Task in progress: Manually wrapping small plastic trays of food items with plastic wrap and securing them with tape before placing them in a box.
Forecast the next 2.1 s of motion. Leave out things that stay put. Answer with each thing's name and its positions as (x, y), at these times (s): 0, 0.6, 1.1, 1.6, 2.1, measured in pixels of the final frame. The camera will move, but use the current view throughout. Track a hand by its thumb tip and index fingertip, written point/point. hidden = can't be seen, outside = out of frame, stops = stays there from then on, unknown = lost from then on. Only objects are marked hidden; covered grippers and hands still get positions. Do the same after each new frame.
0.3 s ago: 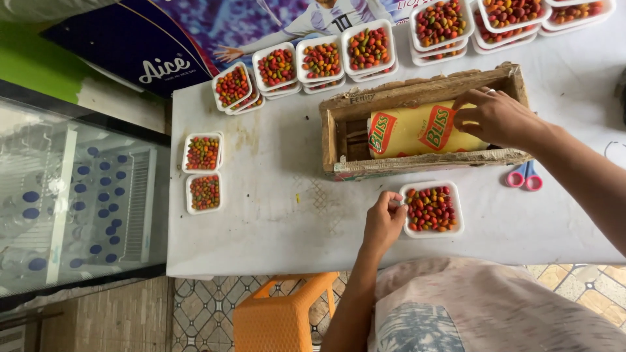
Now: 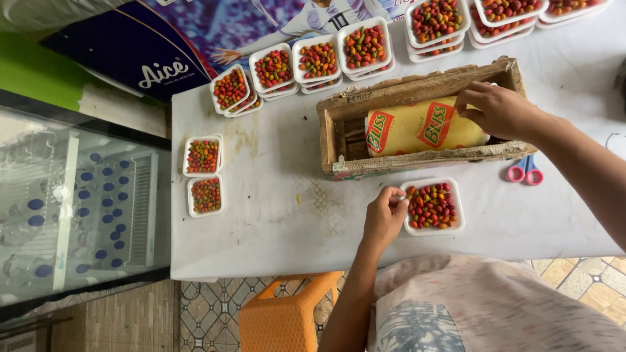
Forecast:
left hand: (406, 201)/(404, 199) (448, 126)/(445, 113) (468, 98)/(465, 99) (430, 122)/(420, 120) (388, 133)/(384, 137)
right hand: (462, 112)/(458, 111) (462, 102)/(461, 102) (467, 116)/(455, 96) (461, 85)/(453, 94) (465, 80)/(454, 87)

